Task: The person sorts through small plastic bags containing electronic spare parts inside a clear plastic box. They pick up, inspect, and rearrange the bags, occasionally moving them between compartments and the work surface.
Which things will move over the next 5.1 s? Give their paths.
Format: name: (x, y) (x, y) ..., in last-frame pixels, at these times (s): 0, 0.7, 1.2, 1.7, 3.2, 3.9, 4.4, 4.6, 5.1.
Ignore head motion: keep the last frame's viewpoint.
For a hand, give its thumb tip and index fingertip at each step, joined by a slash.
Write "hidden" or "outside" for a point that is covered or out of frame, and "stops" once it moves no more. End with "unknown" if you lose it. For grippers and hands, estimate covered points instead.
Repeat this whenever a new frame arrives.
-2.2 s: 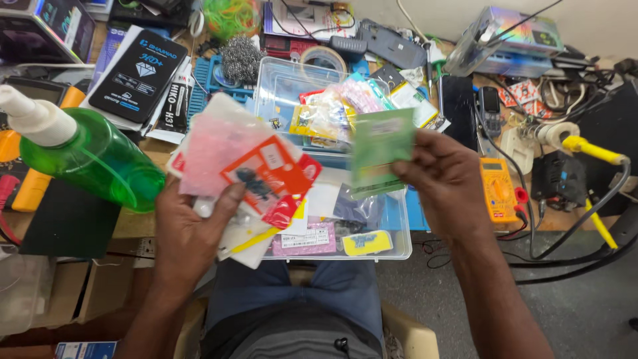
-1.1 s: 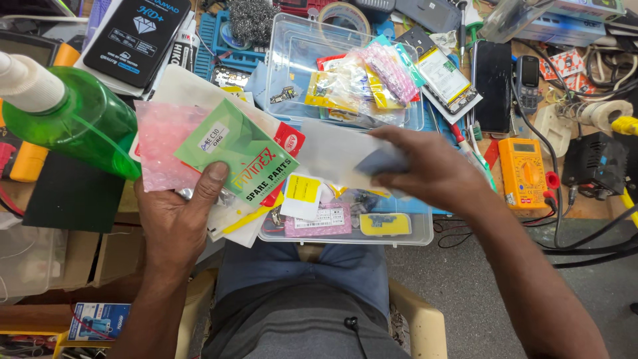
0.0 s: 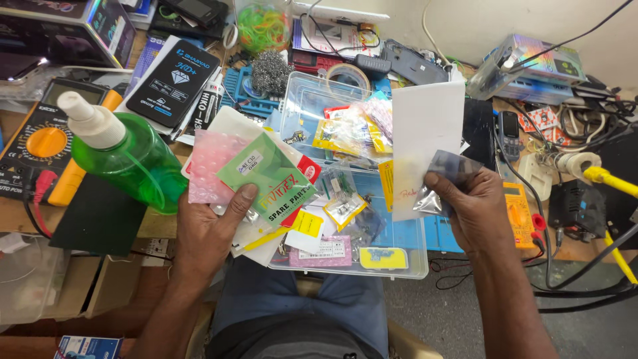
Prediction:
stack of spare-parts packets: (247, 184) (244, 193) (262, 191) (255, 192) (257, 187) (245, 183) (247, 191) (241, 189) (255, 204)
green spare-parts packet: (266, 179) (263, 191) (284, 185) (282, 185) (275, 188) (267, 188) (267, 193) (262, 192) hidden
large white packet with red handwriting: (427, 150) (339, 240) (339, 240) (339, 240) (339, 240) (339, 240) (341, 230) (381, 194) (272, 151)
dark flat antistatic bag: (446, 182) (360, 239) (360, 239) (360, 239) (388, 174) (480, 190) (448, 203) stops
small clear bag with green parts: (339, 184) (337, 189) (305, 174) (298, 182) (275, 185) (272, 186) (267, 191) (264, 193) hidden
left hand: (254, 190)/(249, 174) (250, 201)/(241, 178) (273, 196)/(264, 170) (264, 195)/(248, 166) (260, 195)/(253, 179) (257, 191)/(251, 173) (251, 201)/(241, 181) (248, 198)/(236, 177) (278, 198)/(257, 163)
right hand: (430, 181)/(431, 166) (355, 190)/(358, 189) (341, 182)/(338, 170) (331, 169)/(330, 159) (406, 186)/(388, 180) (483, 188)/(491, 174) (364, 245)/(355, 200) (398, 200)/(396, 189) (303, 171)/(309, 117)

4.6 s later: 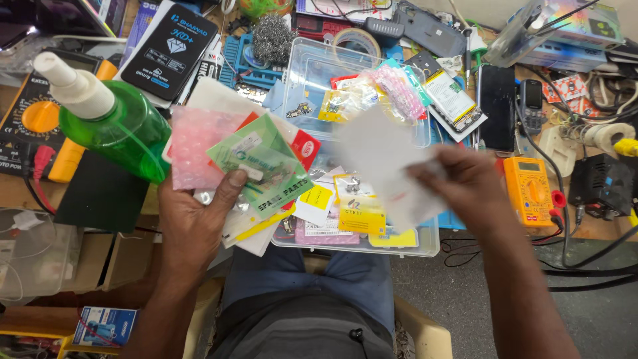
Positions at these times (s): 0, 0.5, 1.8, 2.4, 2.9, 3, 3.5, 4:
stack of spare-parts packets: (237, 165) (252, 180) (251, 129) (250, 130) (255, 125) (256, 126) (252, 125) (259, 125)
green spare-parts packet: (259, 168) hidden (258, 111) (252, 117) (256, 113) (256, 117) (254, 118) (255, 128)
large white packet with red handwriting: (387, 168) (269, 123) (218, 137) (212, 148) (212, 139) (218, 145) (218, 146) (208, 146)
yellow and white printed packet: (362, 214) (362, 214) (369, 221) (410, 178) (411, 209) (390, 234) stops
small yellow-edged bag of parts: (351, 186) (351, 186) (351, 186) (351, 186) (351, 186) (351, 186) (372, 191) hidden
left hand: (245, 173)/(232, 151) (277, 173)/(253, 136) (243, 155)/(239, 143) (235, 156)/(227, 140) (239, 156)/(234, 145) (240, 157)/(231, 141) (238, 158)/(229, 145) (260, 147)/(255, 136)
right hand: (405, 173)/(403, 163) (303, 143)/(308, 81) (380, 228)/(360, 207) (435, 202)/(418, 169) (425, 202)/(413, 186) (404, 212)/(394, 195) (392, 192)/(382, 176) (384, 214)/(368, 196)

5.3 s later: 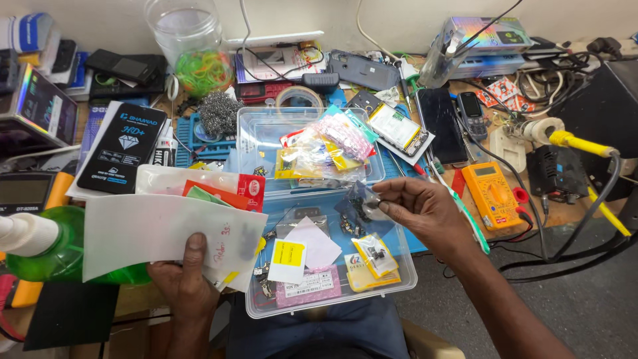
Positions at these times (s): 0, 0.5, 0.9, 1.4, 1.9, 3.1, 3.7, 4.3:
translucent bag of black parts: (359, 207) (357, 212) (358, 230) (360, 251) stops
small pale pink paper packet: (314, 244) (314, 244) (314, 244) (351, 213) (317, 237) stops
small silver antistatic bag: (302, 219) (302, 219) (302, 219) (302, 219) (288, 230) (351, 225) hidden hidden
left hand: (198, 236)/(189, 222) (199, 237)/(192, 223) (195, 243)/(188, 232) (196, 244)/(190, 234) stops
right hand: (381, 208)/(372, 189) (379, 211)/(369, 191) (316, 258)/(310, 221) (359, 218)/(347, 207) (310, 247)/(301, 220) (353, 223)/(347, 210) (318, 228)/(305, 214) (310, 246)/(311, 236)

